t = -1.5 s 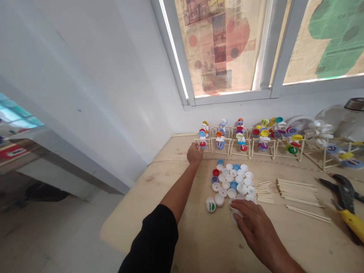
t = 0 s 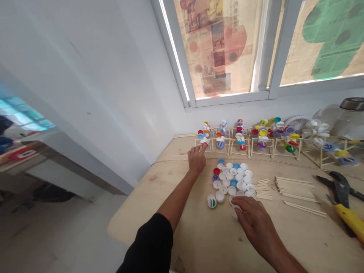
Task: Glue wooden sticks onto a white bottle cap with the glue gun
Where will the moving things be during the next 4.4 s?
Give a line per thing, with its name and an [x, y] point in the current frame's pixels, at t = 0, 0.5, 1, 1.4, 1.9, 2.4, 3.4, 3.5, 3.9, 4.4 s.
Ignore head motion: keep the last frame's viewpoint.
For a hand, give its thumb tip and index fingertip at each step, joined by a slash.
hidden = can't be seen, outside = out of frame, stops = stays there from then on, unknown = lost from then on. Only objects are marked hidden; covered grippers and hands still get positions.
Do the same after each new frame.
white bottle cap with green label: [212, 201] [212, 201] [212, 201] [212, 201] [212, 201] [212, 201] [212, 201] [212, 201] [214, 202] [219, 205]
left hand: [202, 156]/[205, 146] [203, 158]/[204, 150] [202, 159]/[205, 154] [203, 159]/[207, 153] [203, 159]/[207, 155] [201, 158]/[206, 150] [200, 179]/[204, 173] [202, 185]/[205, 178] [216, 211]/[214, 193] [222, 209]/[221, 198]
right hand: [237, 209]/[230, 203] [237, 209]/[230, 204] [237, 209]/[230, 203] [238, 209]/[230, 203] [238, 209]/[230, 204] [238, 209]/[230, 204] [248, 200]/[242, 196] [250, 201]/[244, 196] [256, 224]/[250, 211] [249, 219]/[245, 204]

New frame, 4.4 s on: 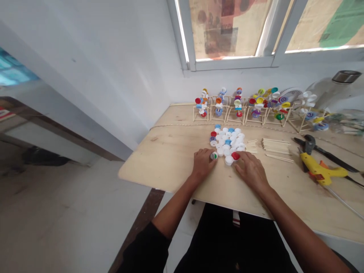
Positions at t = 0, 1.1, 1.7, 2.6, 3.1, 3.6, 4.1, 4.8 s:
left hand: [215, 160]/[216, 152] [219, 163]/[218, 154] [220, 164]/[220, 155] [211, 156]/[211, 148] [213, 155]/[214, 147] [232, 159]/[235, 150] [224, 167]/[225, 161] [212, 150]/[211, 150]

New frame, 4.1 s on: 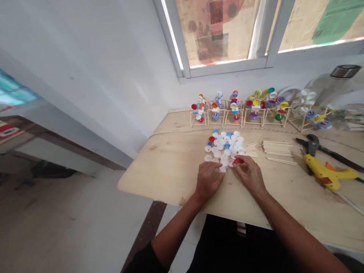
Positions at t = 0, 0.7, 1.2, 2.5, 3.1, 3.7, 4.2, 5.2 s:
left hand: [223, 174]/[224, 167] [210, 157]/[209, 156] [207, 143]/[208, 139] [213, 131]/[214, 128] [218, 131]/[220, 128] [221, 158]/[219, 141] [227, 170]/[221, 148] [221, 168]/[215, 149]
right hand: [234, 164]/[234, 158] [232, 167]/[231, 165] [232, 167]/[232, 165] [231, 167]/[230, 166] [232, 168]/[230, 166] [232, 167]/[230, 166] [237, 164]/[239, 156] [244, 163]/[242, 157]

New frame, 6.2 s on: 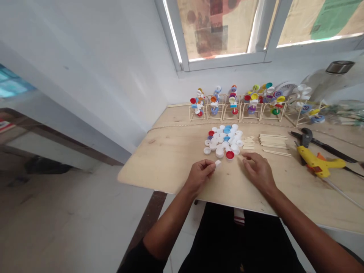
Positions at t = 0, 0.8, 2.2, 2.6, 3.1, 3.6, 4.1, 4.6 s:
white bottle cap with green label: [218, 163] [229, 167] [233, 171] [231, 169] [233, 167] [233, 167] [233, 168] [236, 167]
short wooden stick: hidden hidden hidden hidden hidden hidden [246, 140] [250, 160]
left hand: [217, 165]/[215, 168] [218, 163]/[218, 161] [234, 175]/[234, 171] [233, 173]/[232, 169] [233, 171]/[235, 166] [233, 171]/[235, 166] [233, 171]/[235, 166] [235, 171]/[239, 166]
right hand: [244, 161]/[242, 157] [228, 171]/[227, 164] [268, 161]/[265, 157] [245, 161]/[244, 165] [244, 163]/[243, 164] [250, 142]/[249, 143] [250, 140]/[250, 142] [256, 163]/[255, 166]

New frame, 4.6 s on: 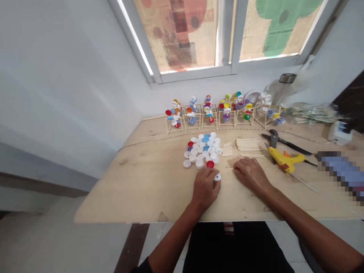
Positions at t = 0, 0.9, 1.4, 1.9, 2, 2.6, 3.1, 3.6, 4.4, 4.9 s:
white bottle cap with green label: [218, 177] [225, 175] [225, 175] [224, 175] [223, 174] [222, 170] [221, 171] [222, 172] [222, 170] [219, 174]
long wooden stick: [252, 156] [252, 156] [252, 156] [252, 156] [252, 156] [252, 156] [245, 154] [241, 159] [244, 165] [244, 165]
left hand: [218, 181]/[221, 175] [223, 179]/[226, 172] [223, 179]/[227, 173] [222, 178]/[226, 173] [222, 177]/[226, 173] [220, 174]/[224, 169] [220, 174]/[223, 167] [222, 175]/[224, 168] [222, 176]/[222, 165] [220, 178]/[220, 168]
right hand: [236, 169]/[236, 171] [299, 177]/[308, 163] [249, 188]/[243, 186] [250, 189]/[243, 189] [253, 187]/[246, 187] [253, 158]/[250, 158] [251, 155]/[249, 155] [247, 159]/[246, 160] [223, 180]/[219, 181] [288, 230]/[283, 233]

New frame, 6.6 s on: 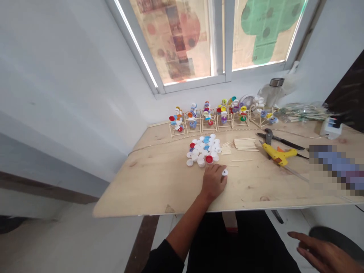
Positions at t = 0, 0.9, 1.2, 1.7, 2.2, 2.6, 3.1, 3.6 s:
left hand: [225, 177]/[227, 168] [222, 178]/[226, 168] [222, 176]/[226, 168] [221, 175]/[225, 167] [221, 174]/[224, 165] stops

